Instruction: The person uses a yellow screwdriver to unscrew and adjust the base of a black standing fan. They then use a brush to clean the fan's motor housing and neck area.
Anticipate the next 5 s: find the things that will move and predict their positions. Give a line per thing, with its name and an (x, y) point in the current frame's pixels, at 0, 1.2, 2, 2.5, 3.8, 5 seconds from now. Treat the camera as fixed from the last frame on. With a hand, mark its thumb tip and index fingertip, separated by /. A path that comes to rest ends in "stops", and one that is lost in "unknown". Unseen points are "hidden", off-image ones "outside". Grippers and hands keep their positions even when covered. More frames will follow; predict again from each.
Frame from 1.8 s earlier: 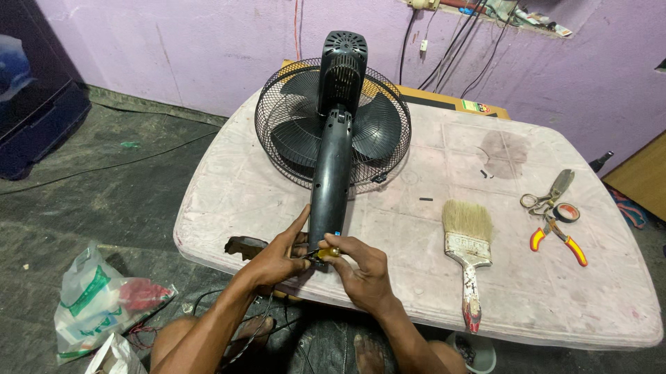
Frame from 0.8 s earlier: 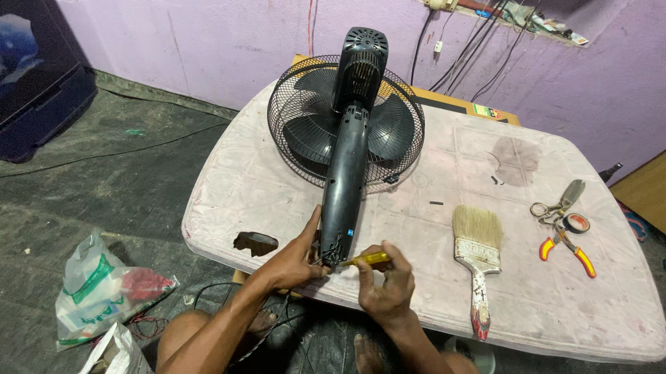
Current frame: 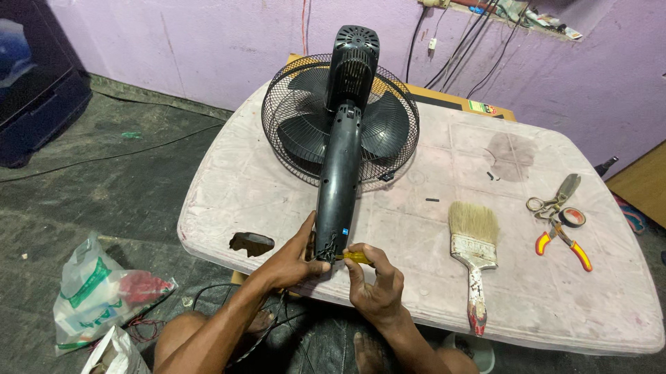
yellow screwdriver: (354, 257) (335, 257) hidden hidden hidden (329, 260)
black standing fan: (343, 142) (341, 141) (324, 134) (319, 135) (324, 139) (338, 142)
left hand: (330, 269)/(315, 208) (326, 269)/(323, 222) (299, 258)/(298, 231) (294, 258)/(294, 229) (303, 263)/(302, 236) (320, 270)/(318, 234)
right hand: (346, 259)/(365, 246) (331, 264)/(340, 250) (328, 274)/(341, 266) (329, 281)/(332, 268) (328, 272)/(331, 260) (333, 266)/(331, 259)

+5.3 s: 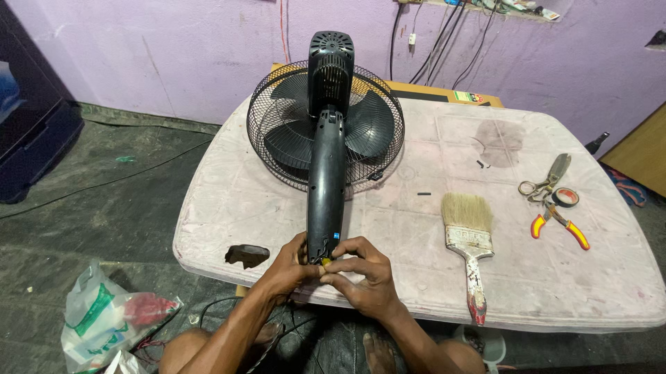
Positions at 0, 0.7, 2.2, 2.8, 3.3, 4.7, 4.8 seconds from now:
right hand: (325, 280)/(327, 270) (330, 265)/(329, 256) (333, 263)/(328, 257) (331, 265)/(327, 256) (327, 268)/(327, 257) (332, 260)/(330, 253) (332, 261)/(329, 252)

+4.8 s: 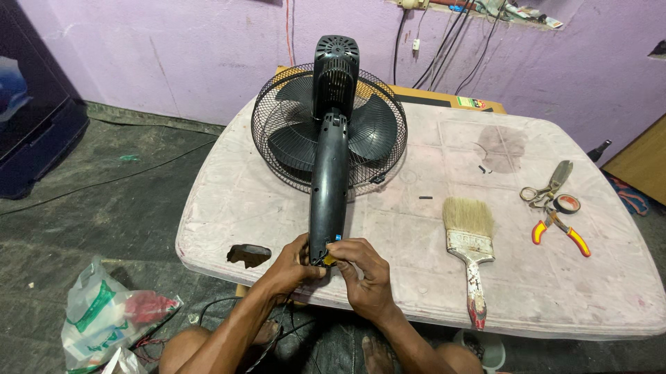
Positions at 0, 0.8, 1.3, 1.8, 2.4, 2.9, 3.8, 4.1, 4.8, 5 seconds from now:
yellow screwdriver: (328, 260) (328, 262) (328, 263) (327, 263) (327, 261) (326, 263) (364, 254) (352, 249) (342, 248) (344, 253)
right hand: (334, 263)/(331, 253) (327, 270)/(331, 261) (333, 274)/(334, 262) (332, 269)/(330, 257) (335, 264)/(328, 257) (331, 272)/(335, 261) (370, 257)/(381, 244) (358, 254)/(371, 245) (342, 253)/(354, 245) (332, 256)/(349, 243)

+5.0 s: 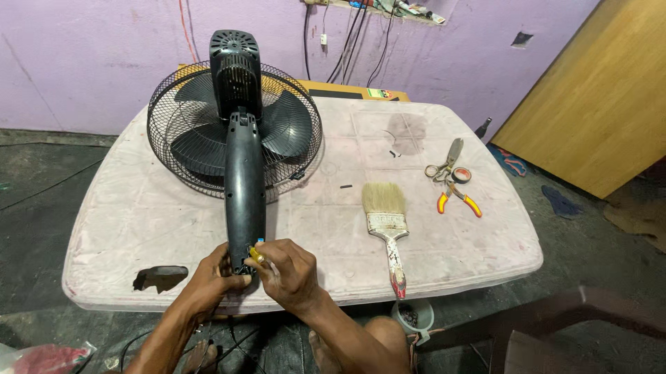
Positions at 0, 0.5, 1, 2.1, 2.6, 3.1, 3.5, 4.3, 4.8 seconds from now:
yellow screwdriver: (256, 255) (274, 260) (271, 268) (243, 266) (241, 267) (238, 268) (250, 256) (244, 267) (244, 268)
right hand: (245, 260)/(259, 244) (267, 265)/(285, 245) (257, 275)/(277, 257) (252, 268)/(247, 255) (242, 275)/(247, 263) (239, 276)/(242, 262) (247, 267)/(246, 253) (240, 277)/(247, 262) (245, 279)/(247, 263)

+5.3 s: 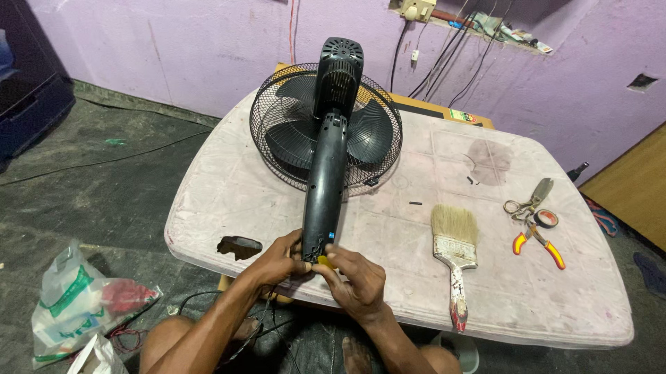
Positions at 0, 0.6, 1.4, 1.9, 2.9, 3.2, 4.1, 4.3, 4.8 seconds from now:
yellow screwdriver: (324, 261) (319, 263) (317, 258) (322, 264) (400, 234) (385, 193) (357, 187) (355, 191) (346, 200)
left hand: (308, 268)/(315, 233) (310, 268)/(315, 234) (306, 269)/(315, 235) (320, 274)/(314, 240) (332, 232)/(329, 218) (333, 235)/(329, 218) (327, 217)/(318, 199) (328, 193)/(313, 186) (319, 186)/(325, 199)
right hand: (313, 270)/(331, 257) (317, 264)/(318, 248) (318, 268)/(319, 247) (308, 267)/(318, 246) (410, 240)/(424, 223) (390, 194)/(406, 179) (348, 190)/(361, 170) (358, 190)/(363, 170) (347, 201)/(352, 182)

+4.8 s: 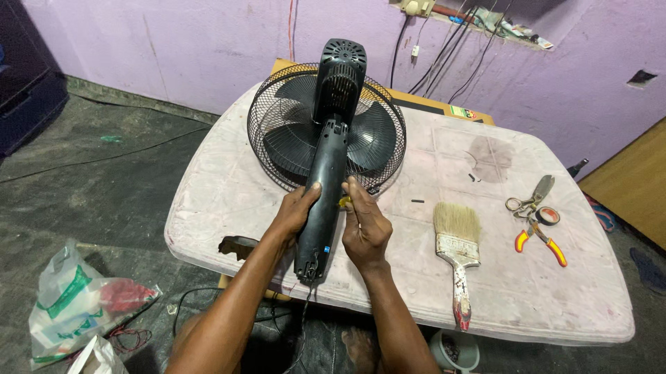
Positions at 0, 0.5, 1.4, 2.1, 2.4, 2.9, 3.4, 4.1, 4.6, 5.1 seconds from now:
yellow screwdriver: (344, 202) (350, 202) (356, 199) (357, 200) (359, 198) (353, 201) (357, 200) stops
left hand: (317, 186)/(323, 198) (320, 187)/(328, 200) (316, 193)/(326, 211) stops
right hand: (346, 202)/(350, 184) (353, 205)/(354, 186) (357, 201)/(366, 188) (356, 201)/(370, 189) (352, 199)/(365, 191) (353, 206)/(363, 185) (352, 202)/(363, 185) (357, 205)/(366, 188) stops

